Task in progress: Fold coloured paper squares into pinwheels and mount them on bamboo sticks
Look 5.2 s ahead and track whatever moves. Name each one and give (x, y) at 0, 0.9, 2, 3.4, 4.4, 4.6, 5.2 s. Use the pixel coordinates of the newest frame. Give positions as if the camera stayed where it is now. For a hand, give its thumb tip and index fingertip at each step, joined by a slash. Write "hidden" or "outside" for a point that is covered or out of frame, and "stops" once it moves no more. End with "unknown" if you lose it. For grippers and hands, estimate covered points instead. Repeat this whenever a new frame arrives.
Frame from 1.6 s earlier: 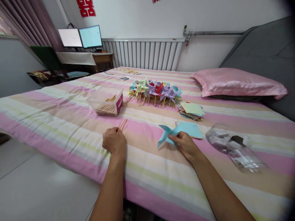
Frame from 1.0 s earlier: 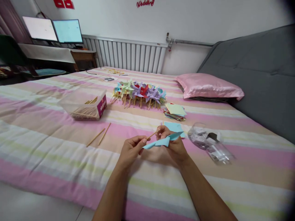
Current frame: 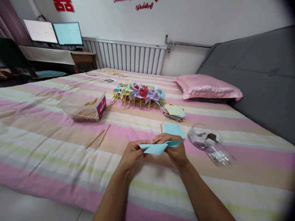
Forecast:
light blue paper pinwheel: (159, 147) (162, 147) (163, 132) (151, 127) (147, 125) (152, 127) (150, 126)
bamboo stick: (156, 141) (157, 142) (154, 143) (148, 142) (146, 142) (148, 143) (147, 140)
left hand: (151, 149)/(153, 145) (151, 147)/(154, 147) (155, 147)/(156, 146) (147, 142)/(150, 143) (147, 141)/(148, 141) (149, 143)/(151, 144) (149, 142)/(150, 142)
right hand: (159, 147)/(160, 144) (161, 146)/(161, 144) (162, 134)/(161, 134) (168, 128)/(168, 123) (161, 132)/(159, 127) (169, 128)/(165, 122) (159, 134)/(155, 140)

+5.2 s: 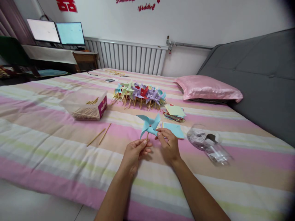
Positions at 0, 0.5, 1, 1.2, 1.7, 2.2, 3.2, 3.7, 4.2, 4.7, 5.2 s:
light blue paper pinwheel: (150, 125) (152, 127) (154, 128) (153, 127) (157, 129) (159, 131) (151, 125) (144, 122) (152, 124) (150, 122) (153, 111)
bamboo stick: (147, 139) (149, 140) (149, 142) (149, 140) (151, 142) (153, 143) (148, 138) (144, 134) (151, 138) (149, 134) (151, 122)
left hand: (149, 141)/(150, 141) (150, 142)/(151, 142) (151, 142)/(151, 143) (150, 142)/(152, 142) (153, 143)/(154, 144) (155, 145)/(155, 146) (150, 141)/(150, 141) (147, 138)/(147, 137) (155, 142)/(156, 144) (153, 141)/(154, 144) (153, 150)/(153, 144)
right hand: (159, 133)/(155, 139) (171, 129)/(164, 130) (169, 130)/(160, 130) (163, 132)/(156, 136) (159, 132)/(159, 130) (159, 132)/(161, 134) (157, 133)/(157, 137) (151, 138)/(150, 135) (151, 136)/(150, 138) (148, 139)/(148, 139) (150, 125)/(150, 128)

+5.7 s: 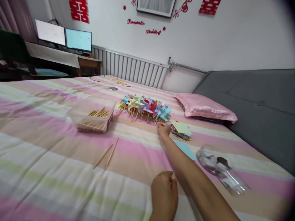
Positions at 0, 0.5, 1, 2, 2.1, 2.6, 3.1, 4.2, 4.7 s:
light blue paper pinwheel: (163, 113) (158, 113) (156, 114) stops
bamboo stick: (159, 122) (155, 120) (153, 121) (152, 121) (151, 121) hidden hidden hidden hidden
left hand: (173, 180)/(174, 174) (172, 180)/(175, 175) (172, 181)/(175, 177) (172, 182)/(176, 180) (172, 182)/(176, 179) (172, 182)/(175, 177) (174, 178)/(174, 173) (113, 155)/(112, 150) (105, 156)/(102, 153)
right hand: (159, 123)/(157, 124) (153, 121)/(153, 121) (152, 122)/(151, 123) (153, 122)/(152, 123) (153, 122)/(153, 123) (152, 123)/(153, 124) (174, 143)/(172, 142) (188, 150)/(185, 148) (187, 150)/(185, 149)

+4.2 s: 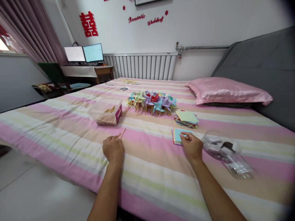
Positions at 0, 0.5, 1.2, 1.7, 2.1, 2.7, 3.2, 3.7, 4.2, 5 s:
bundle of bamboo sticks: (108, 115) (108, 115) (108, 115) (108, 115) (110, 112) (112, 108) (113, 102) (115, 91) (136, 121) (138, 133)
left hand: (118, 139)/(118, 136) (113, 140)/(113, 139) (117, 136)/(114, 135) (113, 107)/(111, 105) unknown

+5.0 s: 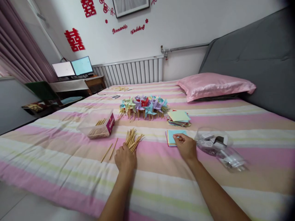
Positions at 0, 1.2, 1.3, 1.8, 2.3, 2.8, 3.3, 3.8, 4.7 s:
bundle of bamboo sticks: (131, 141) (121, 144) (121, 144) (121, 144) (122, 145) stops
bamboo stick: hidden hidden hidden hidden (122, 137) (118, 140) (141, 146) (149, 151) (145, 156)
left hand: (132, 150)/(125, 144) (127, 144)/(129, 141) (128, 143)/(130, 142) (125, 142)/(127, 142) (120, 140)/(122, 140) (117, 141)/(118, 140) (139, 147)/(141, 146) (150, 151)/(152, 150) (150, 152)/(150, 150)
right hand: (175, 136)/(174, 136) (172, 138)/(173, 138) (172, 138)/(173, 138) (172, 138)/(173, 137) (172, 138)/(173, 138) (172, 138)/(173, 138) (166, 141)/(166, 137) (159, 147)/(157, 147) (183, 140)/(188, 135)

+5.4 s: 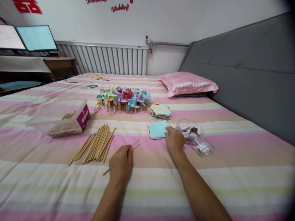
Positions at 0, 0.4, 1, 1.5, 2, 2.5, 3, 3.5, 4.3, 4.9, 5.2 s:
bamboo stick: (125, 153) (125, 153) (125, 153) (121, 152) (119, 151) (119, 154) (111, 156) (113, 153) (106, 153) stops
light blue paper square: (159, 129) (158, 125) (161, 122) (148, 132) (143, 138) (143, 138) (143, 138) (141, 139) (134, 146) (132, 150) (134, 152)
left hand: (131, 148)/(132, 147) (131, 148)/(132, 147) (131, 148)/(132, 147) (125, 147)/(126, 145) (124, 145)/(123, 143) (125, 147)/(124, 144) (117, 152)/(121, 143) (119, 149)/(122, 140) (120, 141)/(127, 140) (131, 149)/(131, 147) (132, 150)/(133, 148)
right hand: (167, 133)/(166, 128) (168, 129)/(168, 121) (170, 123)/(168, 124) (157, 131)/(157, 129) (155, 133)/(155, 131) (186, 158)/(183, 155) (178, 162)/(178, 155) (140, 151)/(139, 148) (146, 148)/(142, 150) (144, 152)/(140, 154) (143, 156)/(140, 155)

